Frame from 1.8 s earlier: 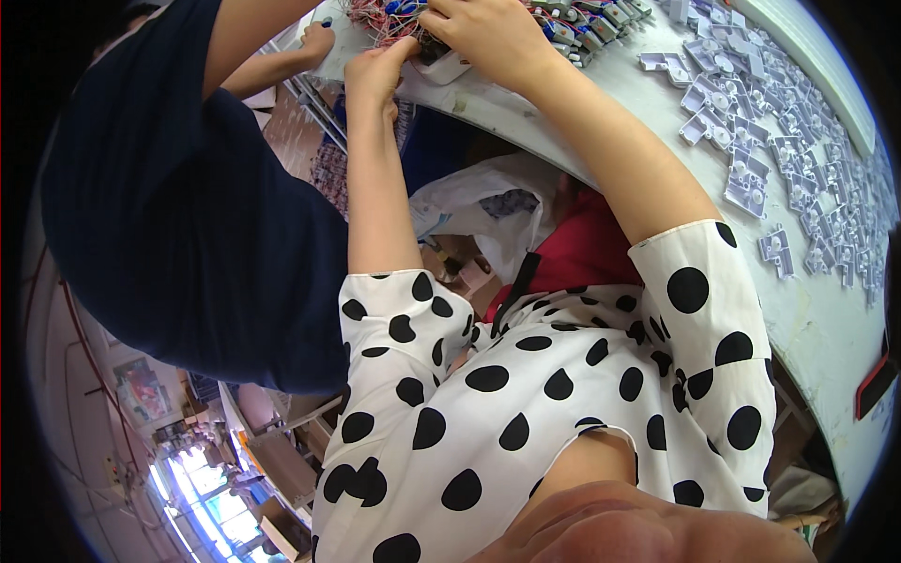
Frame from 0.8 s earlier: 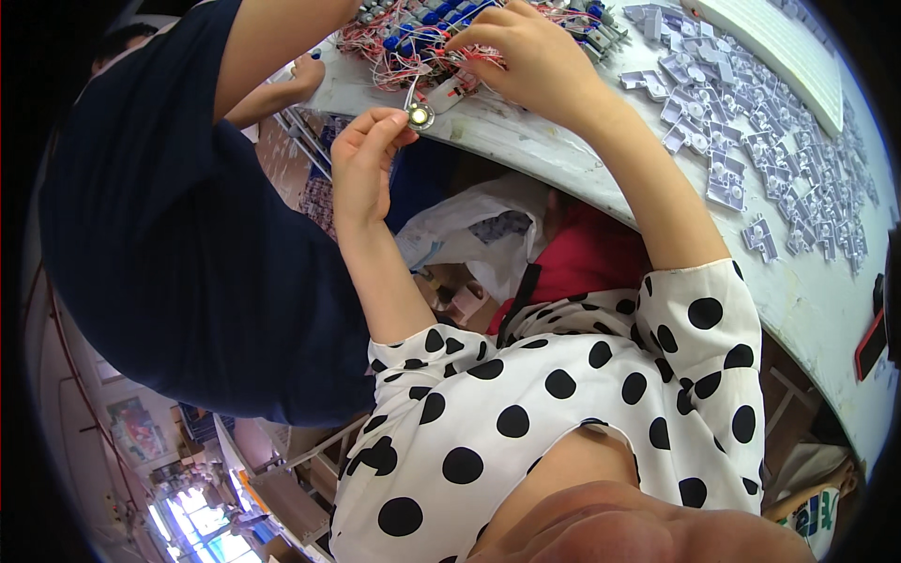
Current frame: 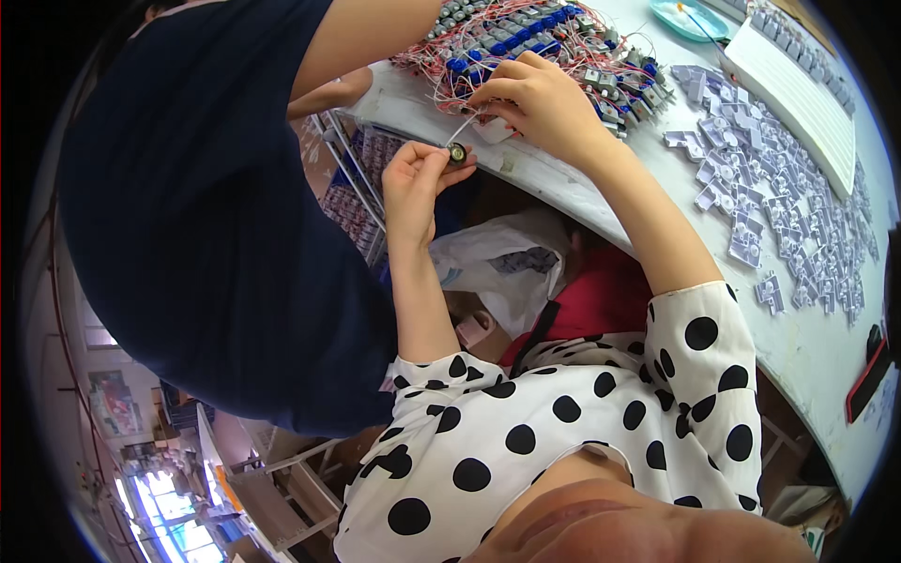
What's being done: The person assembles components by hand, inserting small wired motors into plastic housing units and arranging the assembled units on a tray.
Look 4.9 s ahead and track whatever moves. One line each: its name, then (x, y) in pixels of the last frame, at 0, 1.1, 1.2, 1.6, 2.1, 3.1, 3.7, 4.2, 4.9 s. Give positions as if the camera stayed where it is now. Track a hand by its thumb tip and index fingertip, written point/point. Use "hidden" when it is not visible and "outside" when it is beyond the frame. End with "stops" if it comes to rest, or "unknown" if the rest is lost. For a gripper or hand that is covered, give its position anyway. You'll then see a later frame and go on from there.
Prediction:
small blue-capped motor with wires and speaker: (458, 149) (431, 113) (430, 117) (418, 148) (455, 151) (417, 160) (383, 82) (371, 86) (405, 91)
left hand: (441, 148)/(447, 151) (411, 123)/(412, 108) (414, 130)/(414, 116) (429, 140)/(417, 123) (482, 158)/(447, 114) (383, 157)/(407, 134) (371, 102)/(364, 79) (398, 82)/(390, 77) (359, 83)/(361, 78)
right hand: (488, 111)/(475, 100) (481, 76)/(470, 66) (492, 81)/(481, 69) (488, 111)/(484, 98) (494, 113)/(487, 104) (439, 102)/(430, 95) (406, 55)/(390, 48) (367, 73)/(356, 70) (420, 93)/(419, 77)

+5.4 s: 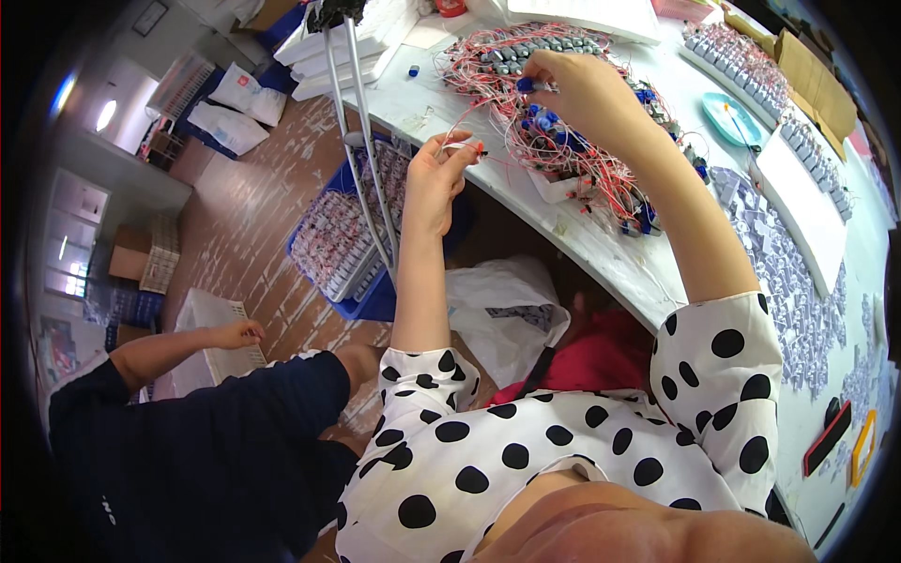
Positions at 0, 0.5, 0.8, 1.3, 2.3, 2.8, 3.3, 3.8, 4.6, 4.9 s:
small blue-capped motor with wires and speaker: (528, 86) (568, 49) (595, 20) (650, 27) (857, 383) (853, 447) (757, 393) (746, 407) (741, 411) (762, 401)
white plastic housing base with gears: hidden hidden hidden hidden (734, 400) (750, 366) stops
left hand: (476, 143)/(468, 130) (452, 193)/(457, 155) (429, 198)/(410, 142) (431, 148)/(382, 107) (638, 318)/(654, 291) (757, 456)/(783, 432) (726, 390)/(752, 371) (731, 406)/(758, 402) (726, 408)/(753, 404) (731, 370)/(769, 361)
right hand: (534, 97)/(533, 75) (576, 62)/(568, 40) (609, 40)/outside (670, 47)/(669, 18) (771, 327)/(768, 287) (851, 460)/(858, 435) (753, 404)/(766, 389) (741, 419)/(758, 403) (740, 424)/(747, 409) (756, 414)/(764, 405)

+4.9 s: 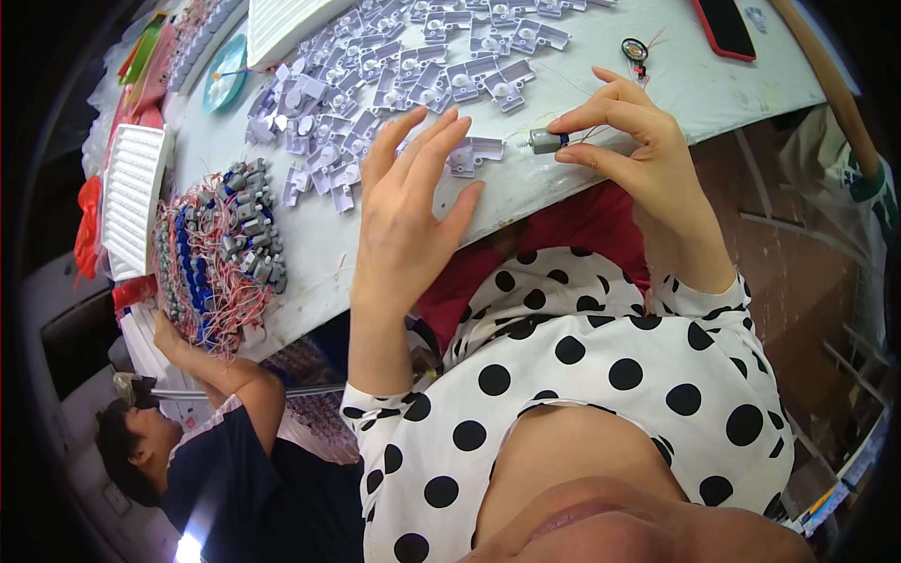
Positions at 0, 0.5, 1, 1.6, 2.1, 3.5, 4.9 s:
small blue-capped motor with wires and speaker: (546, 141) (506, 167) (504, 168) (515, 162) stops
white plastic housing base with gears: (476, 155) (492, 184) (494, 185) (500, 187) (500, 185) (507, 174) (503, 173)
white plastic housing cover: (296, 186) (296, 186) (296, 186) (296, 186) (296, 186) (300, 182) (340, 260)
left hand: (472, 186)/(471, 122) (499, 207)/(491, 132) (503, 206)/(491, 131) (501, 206)/(510, 161) (503, 204)/(511, 161) (307, 194)/(300, 182) (346, 276)/(330, 252)
right hand: (563, 160)/(556, 137) (531, 175)/(519, 158) (535, 175)/(522, 159) (554, 159)/(548, 149) (575, 163)/(556, 152) (541, 170)/(522, 150) (539, 171)/(513, 150)

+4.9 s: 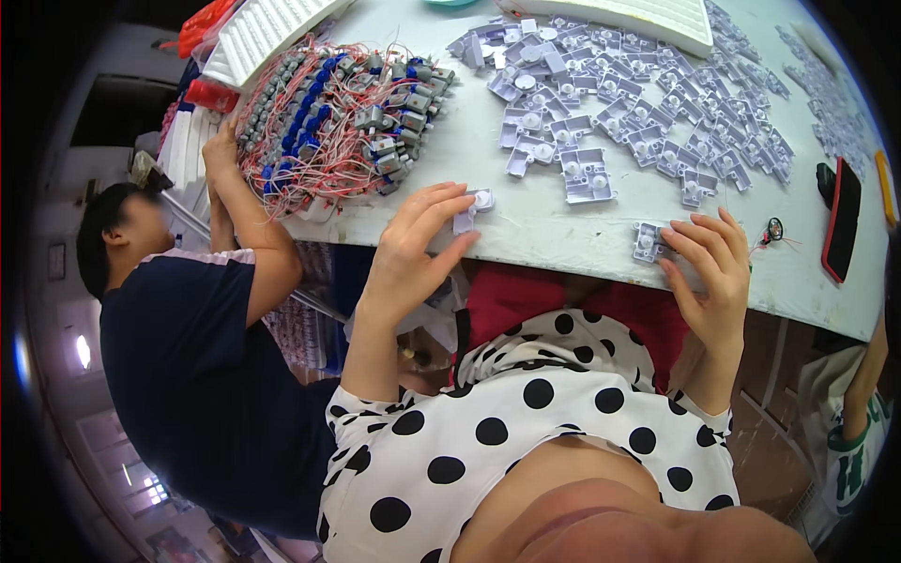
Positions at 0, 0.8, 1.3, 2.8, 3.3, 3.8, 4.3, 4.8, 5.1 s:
small blue-capped motor with wires and speaker: (659, 243) (657, 242) (661, 242) (666, 234) (680, 238) (683, 242) (661, 230) stops
white plastic housing cover: (472, 208) (456, 195) (471, 203) (650, 217) (632, 210) (626, 217) (646, 224) (653, 232) (652, 229)
left hand: (461, 225)/(469, 196) (430, 188)/(448, 174) (448, 220)/(457, 192) (615, 247)/(640, 216) (594, 238)/(612, 198) (589, 249)/(612, 209) (602, 248)/(636, 225) (620, 253)/(647, 233) (619, 257)/(645, 234)
right hand: (669, 259)/(669, 232) (668, 256)/(668, 230) (667, 261)/(670, 230) (668, 257)/(680, 247) (687, 262)/(694, 257) (691, 263)/(690, 259) (669, 259)/(680, 254) (676, 261)/(684, 246) (665, 254)/(670, 240)

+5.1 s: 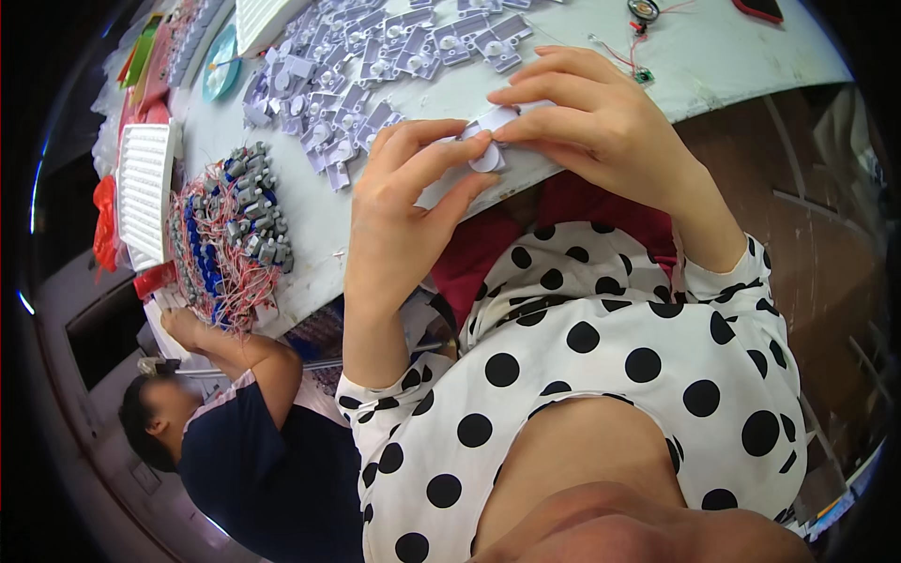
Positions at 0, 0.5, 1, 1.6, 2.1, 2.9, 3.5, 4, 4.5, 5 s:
small blue-capped motor with wires and speaker: (507, 121) (514, 125) (502, 114) (526, 135) (545, 154) (549, 146) (547, 108) outside hidden hidden
white plastic housing base with gears: (489, 149) (494, 152) (495, 135) (532, 156) (539, 161) (539, 154) (535, 117) outside hidden hidden
white plastic housing cover: (489, 129) (486, 137) (487, 123) (523, 154) (532, 160) (532, 153) (523, 111) outside hidden hidden
left hand: (482, 182)/(482, 142) (483, 181)/(484, 141) (492, 168)/(490, 135) (529, 204)/(520, 171) (528, 187)/(517, 145) (523, 177)/(510, 145) (506, 162)/(472, 101) outside unknown
right hand: (528, 139)/(510, 126) (523, 141)/(510, 122) (529, 136)/(507, 117) (556, 170)/(525, 149) (559, 151)/(538, 132) (557, 151)/(541, 133) (556, 118)/(543, 90) outside unknown

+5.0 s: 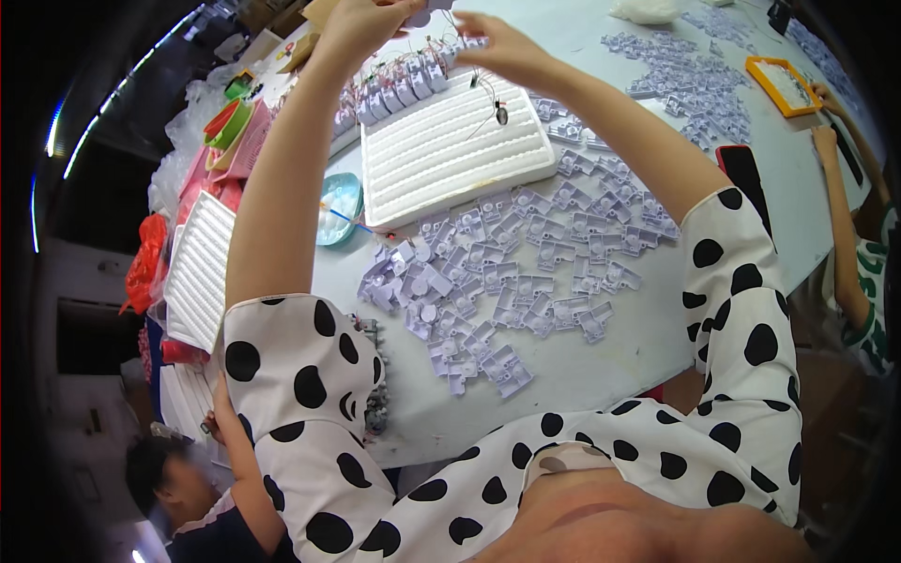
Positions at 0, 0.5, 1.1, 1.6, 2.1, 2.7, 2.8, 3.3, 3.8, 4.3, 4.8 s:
small blue-capped motor with wires and speaker: (439, 6) (439, 22) (489, 99) (470, 41) (435, 45) (443, 56) (441, 50) (435, 46) (435, 46) (426, 48) (438, 51)
white plastic housing base with gears: (422, 11) (425, 21) hidden hidden (420, 35) (421, 37) (421, 37) (422, 39) (419, 42) (414, 49) (427, 49)
white plastic housing cover: (420, 10) (422, 20) hidden hidden (417, 32) (419, 35) (419, 35) (420, 37) (417, 41) (412, 48) (424, 47)
left hand: (415, 4)/(414, 4) (406, 26)/(414, 7) (414, 58)/(412, 45) (421, 39)/(415, 32) (422, 20)/(411, 19) (432, 24)/(417, 21) (430, 27)/(415, 24) (427, 35)/(412, 32) (425, 41)/(412, 39) (423, 53)/(408, 46) (441, 50)/(421, 40)
right hand: (450, 56)/(458, 19) (421, 31)/(424, 15) (494, 101)/(502, 82) (475, 49)/(479, 50) (454, 72)/(460, 67) (456, 71)/(459, 69) (453, 71)/(456, 70) (449, 67)/(455, 70) (460, 72)/(459, 72) (458, 69)/(458, 73) (477, 68)/(461, 62)

